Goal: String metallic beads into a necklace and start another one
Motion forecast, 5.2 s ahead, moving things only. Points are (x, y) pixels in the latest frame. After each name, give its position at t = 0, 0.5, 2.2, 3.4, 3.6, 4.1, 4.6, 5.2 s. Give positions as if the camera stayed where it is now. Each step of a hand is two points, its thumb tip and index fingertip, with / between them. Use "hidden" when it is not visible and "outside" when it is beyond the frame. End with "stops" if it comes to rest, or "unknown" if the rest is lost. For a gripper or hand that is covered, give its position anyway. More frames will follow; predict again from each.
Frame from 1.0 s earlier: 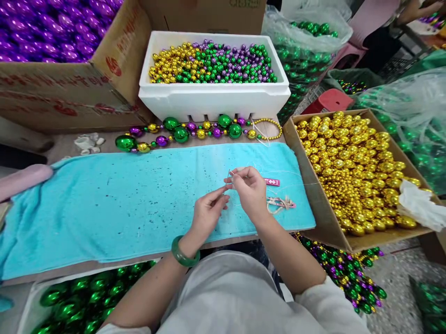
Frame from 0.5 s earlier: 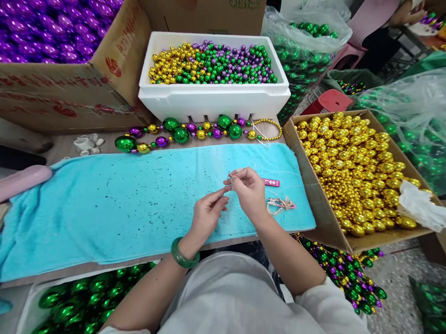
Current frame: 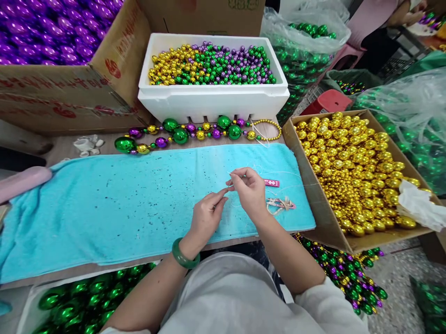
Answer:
long beading needle: (229, 184) (226, 176) (228, 175) (227, 173) (227, 173) (224, 174) (218, 176) (218, 176)
white thread: (279, 173) (284, 159) (243, 174) stops
crumpled white cloth: (420, 205) (420, 205) (443, 207) (407, 203) stops
large gold bead: hidden hidden hidden hidden hidden (321, 120) (330, 125) (286, 159)
large gold bead: hidden hidden hidden hidden hidden (325, 133) (339, 137) (291, 178)
left hand: (226, 198)/(230, 189) (215, 187)/(220, 179) (213, 187)/(223, 171) (227, 188)/(227, 183) (226, 188)/(228, 183) (226, 189)/(226, 184) (234, 185)/(233, 180) (290, 187)/(294, 170)
right hand: (231, 175)/(233, 177) (396, 125)/(397, 128) (394, 198)/(386, 197) (310, 143)/(308, 137) (310, 133)/(305, 128) (328, 114)/(316, 113) (340, 117)/(321, 117) (298, 148)/(285, 152)

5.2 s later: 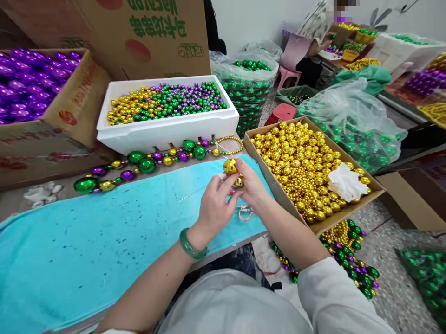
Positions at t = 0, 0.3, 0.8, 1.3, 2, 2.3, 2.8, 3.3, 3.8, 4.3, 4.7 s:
large gold bead: (230, 167) (236, 172) (233, 201) (235, 209) (213, 206) (218, 203) (227, 179) (251, 166) (270, 155) (236, 156) (178, 172)
large gold bead: (238, 182) (234, 190) (308, 264) hidden hidden hidden hidden hidden hidden hidden hidden
large gold bead: hidden hidden hidden hidden hidden hidden hidden hidden (279, 152) (245, 148) (189, 156)
handful of large gold beads: hidden hidden hidden hidden hidden hidden hidden (302, 162) (293, 159) (298, 151) (216, 159)
left hand: (240, 190)/(239, 174) (239, 195)/(232, 183) (232, 195)/(238, 193) (237, 204)/(237, 200) (215, 203)/(215, 198) (221, 199)/(221, 194) (244, 175)/(238, 179) (277, 172)/(279, 172) (285, 149)/(285, 152) (243, 141)/(252, 143) (179, 147)/(189, 157)
right hand: (234, 157)/(231, 162) (243, 166)/(240, 165) (306, 254)/(300, 258) (428, 224)/(424, 223) (265, 152)/(270, 146) (271, 156)/(272, 147) (283, 156)/(288, 149) (303, 145)/(296, 153) (288, 163)/(290, 156) (296, 146)/(293, 142) (209, 156)/(209, 148)

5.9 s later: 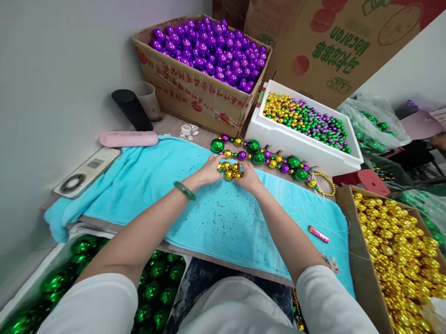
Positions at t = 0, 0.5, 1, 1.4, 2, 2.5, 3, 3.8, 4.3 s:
handful of large purple beads: hidden hidden hidden hidden hidden hidden (243, 84) (200, 154) (202, 155)
right hand: (234, 181)/(236, 163) (247, 177)/(248, 169) (254, 181)/(251, 178) (255, 181)/(251, 178) (256, 183)/(252, 177) (256, 182)/(252, 177) (255, 182)/(252, 178) (253, 85)/(250, 82) (230, 91)/(228, 86)

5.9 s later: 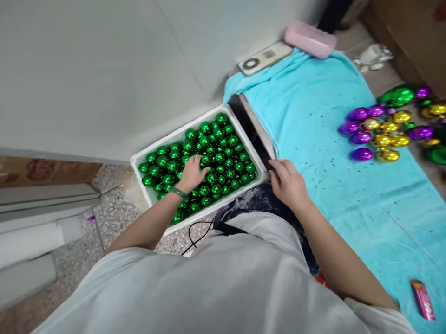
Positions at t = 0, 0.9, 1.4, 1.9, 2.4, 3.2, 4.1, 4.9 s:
large green bead: hidden (218, 174) (225, 153) (330, 108) (350, 106) stops
pair of large green beads: hidden (230, 176) (246, 154) (328, 131) (355, 133) (352, 132) stops
pair of large green beads: hidden hidden hidden hidden hidden hidden (221, 155) (323, 127)
left hand: (210, 167)/(203, 156) (226, 178)/(223, 165) (220, 145)/(230, 139) (332, 116)/(342, 98) (356, 94)/(351, 87) (200, 169)/(192, 153) (227, 159)/(222, 144) (344, 112)/(324, 99)
right hand: (273, 172)/(268, 161) (224, 165)/(228, 166) (245, 137)/(237, 139) (324, 133)/(343, 117) (387, 122)/(395, 111) (317, 147)/(331, 125) (335, 148)/(341, 134) outside

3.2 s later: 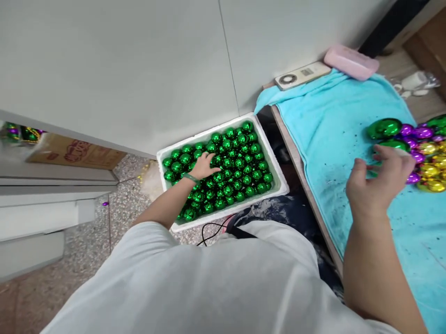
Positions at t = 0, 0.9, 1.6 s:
pair of large green beads: hidden (245, 161) (356, 146)
left hand: (220, 172)/(214, 156) (250, 166)/(246, 151) (382, 133)/(359, 119)
right hand: (353, 165)/(372, 145) (376, 168)/(383, 155) outside

